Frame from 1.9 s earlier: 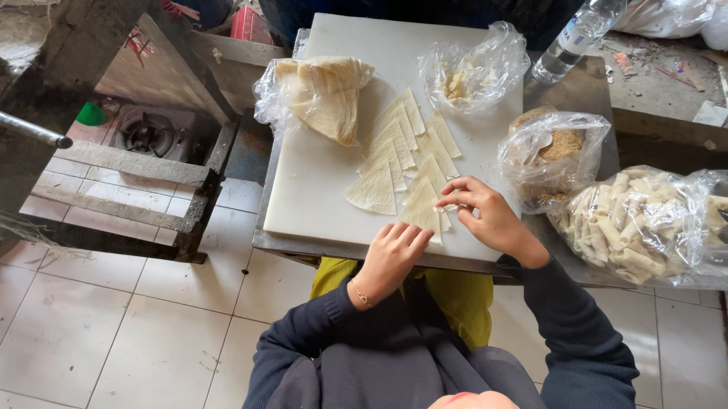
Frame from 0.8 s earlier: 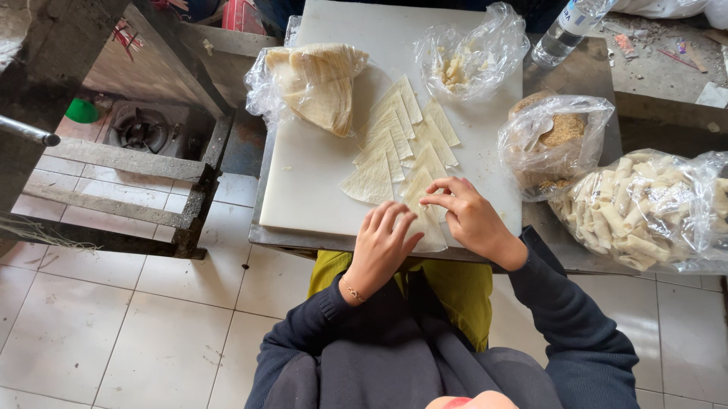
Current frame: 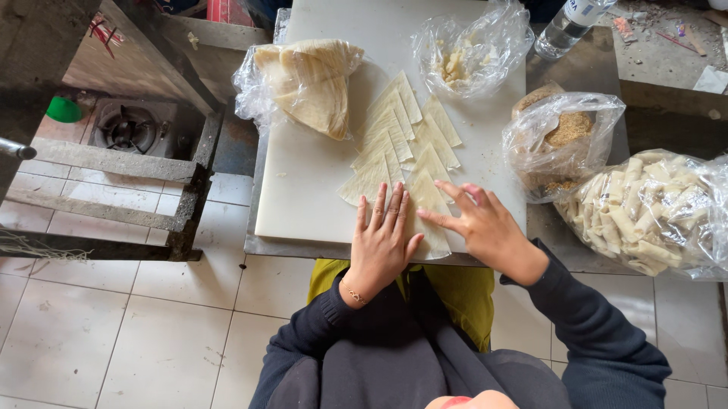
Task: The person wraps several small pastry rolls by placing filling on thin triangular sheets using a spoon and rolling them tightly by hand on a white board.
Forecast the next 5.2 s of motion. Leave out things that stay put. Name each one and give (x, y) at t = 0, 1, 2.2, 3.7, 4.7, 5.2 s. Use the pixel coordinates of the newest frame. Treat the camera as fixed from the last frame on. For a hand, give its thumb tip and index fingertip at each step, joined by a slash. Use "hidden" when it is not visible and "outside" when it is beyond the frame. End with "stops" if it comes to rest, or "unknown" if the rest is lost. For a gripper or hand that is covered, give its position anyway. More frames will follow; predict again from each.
left hand: (422, 233)/(404, 190) (425, 239)/(401, 195) (416, 198)/(408, 191) (423, 153)/(425, 133) (410, 147)/(423, 128) (411, 150)/(425, 135)
right hand: (469, 221)/(419, 210) (468, 188)/(416, 182) (467, 152)/(426, 149) (482, 138)/(429, 123) (481, 120)/(450, 88) (459, 132)/(423, 114)

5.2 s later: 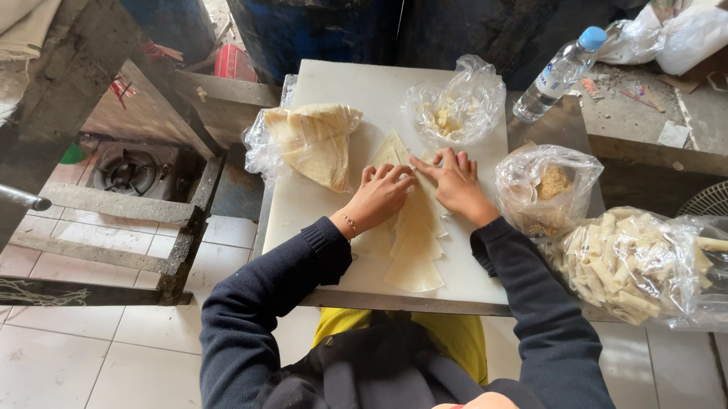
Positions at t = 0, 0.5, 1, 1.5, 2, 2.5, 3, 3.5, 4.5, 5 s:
left hand: (402, 197)/(415, 184) (403, 197)/(414, 184) (403, 196)/(410, 179) (394, 182)/(396, 170) (383, 183)/(391, 172) (384, 184)/(390, 175) (383, 185)/(390, 175) (384, 185)/(389, 174) (369, 163)/(376, 131) (374, 168)/(379, 138)
right hand: (446, 179)/(412, 163) (458, 172)/(429, 149) (473, 139)/(459, 126) (453, 144)/(458, 138) (456, 124)/(464, 117) (453, 118)/(453, 116) (458, 111)/(452, 97) (471, 137)/(446, 127) (443, 134)/(446, 125) (443, 130)/(446, 128)

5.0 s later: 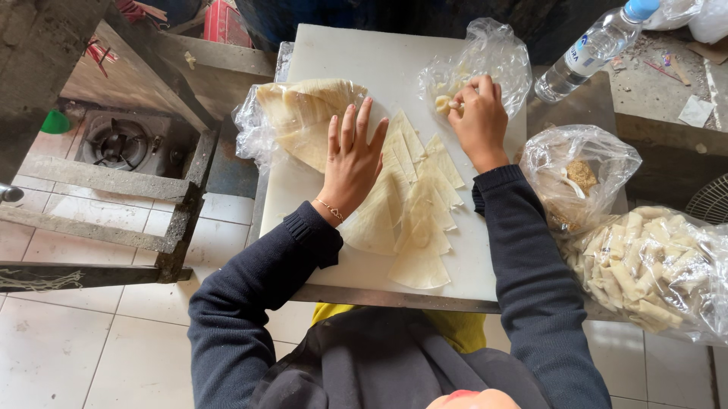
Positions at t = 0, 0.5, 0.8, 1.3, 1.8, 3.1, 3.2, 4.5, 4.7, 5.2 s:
left hand: (375, 152)/(382, 119) (373, 163)/(376, 151) (371, 156)/(378, 143) (371, 229)/(362, 192) (371, 225)/(361, 191) (371, 227)/(361, 192) (370, 227)/(360, 191) (355, 178)/(362, 175) (356, 184)/(370, 173) (363, 218)/(365, 177)
right hand: (455, 107)/(459, 105) (468, 85)/(468, 73) (430, 129)/(408, 113) (409, 210)/(379, 193) (402, 231)/(379, 187) (422, 201)/(375, 184) (424, 192)/(376, 174) (442, 149)/(404, 121) (431, 185)/(389, 168) (426, 190)/(377, 179)

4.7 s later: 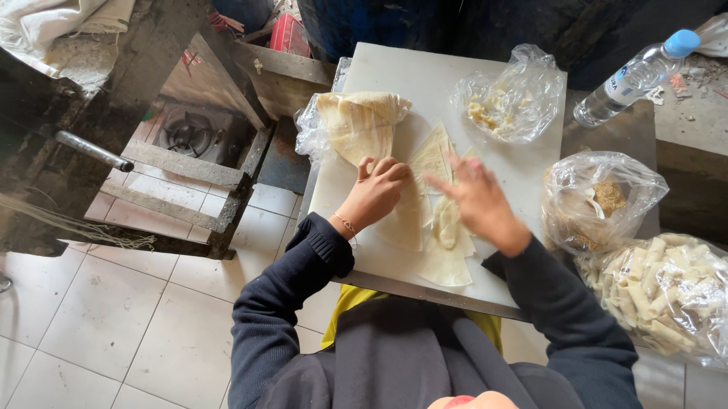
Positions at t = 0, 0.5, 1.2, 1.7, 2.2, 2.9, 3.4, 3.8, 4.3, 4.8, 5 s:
small clear bag of pale paste: (510, 99) (510, 99) (510, 99) (510, 99) (507, 98) (500, 99) (501, 93) (495, 93) (515, 82) (498, 92) (500, 92)
left hand: (394, 190)/(408, 181) (397, 221)/(403, 184) (398, 218)/(415, 175) (408, 205)/(414, 176) (417, 177)/(414, 165) (419, 161)/(426, 153) (412, 158)/(419, 146) (410, 160)/(423, 153) (414, 163)/(421, 142) (416, 164)/(422, 146) (414, 163)/(427, 146)
right hand: (465, 197)/(426, 177) (459, 202)/(414, 187) (475, 154)/(433, 133) (469, 144)/(459, 119) (495, 123)/(497, 109) (500, 109)/(489, 100) (474, 121)/(476, 118) (474, 114)/(477, 110) (495, 103)/(498, 100) (482, 105)/(479, 102) (449, 145)/(446, 135)

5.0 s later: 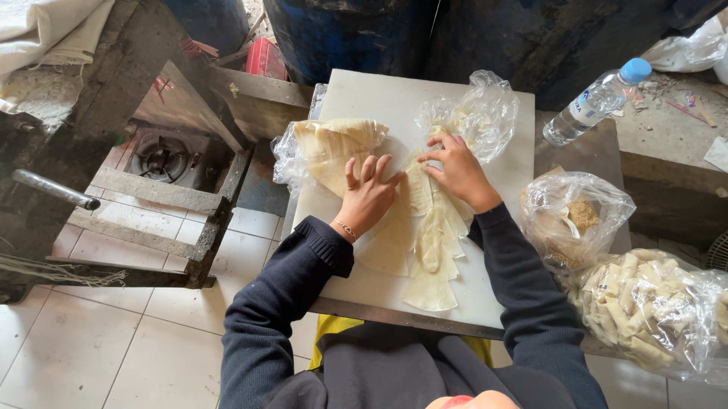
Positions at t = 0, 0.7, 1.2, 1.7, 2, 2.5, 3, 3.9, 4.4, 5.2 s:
right hand: (423, 169)/(420, 159) (422, 174)/(422, 169) (453, 183)/(416, 170) (441, 162)/(412, 140) (465, 148)/(441, 119) (463, 160)/(459, 140) (463, 149)/(458, 132) (446, 145)/(449, 139) (436, 161)/(412, 157) (435, 161)/(426, 147)

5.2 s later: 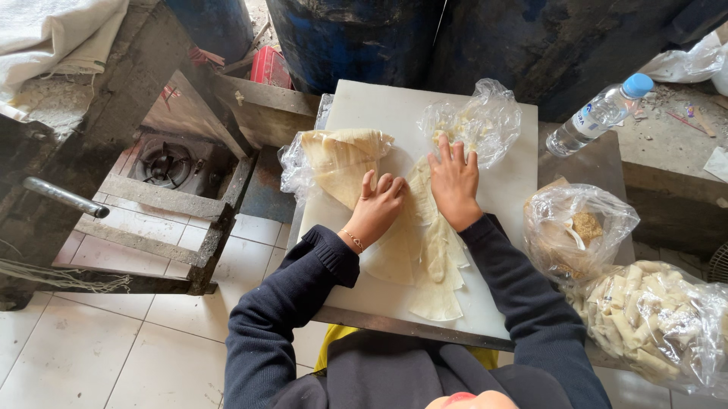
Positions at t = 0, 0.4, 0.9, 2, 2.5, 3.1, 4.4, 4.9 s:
white plastic spoon: (573, 236) (573, 236) hidden (571, 225) (577, 277) (453, 312) (576, 247) (576, 247)
left hand: (390, 196)/(399, 185) (390, 197)/(396, 186) (404, 199)/(404, 187) (399, 298)/(403, 295) (415, 311)/(419, 307) (409, 303)/(412, 301) (412, 320)/(425, 311) (413, 318)/(429, 305)
right hand: (440, 168)/(432, 154) (439, 167)/(433, 154) (541, 200)/(538, 182) (589, 242)/(583, 231) (598, 314)/(591, 299) (485, 334)/(479, 323) (573, 263)/(606, 242) (447, 325)/(448, 310)

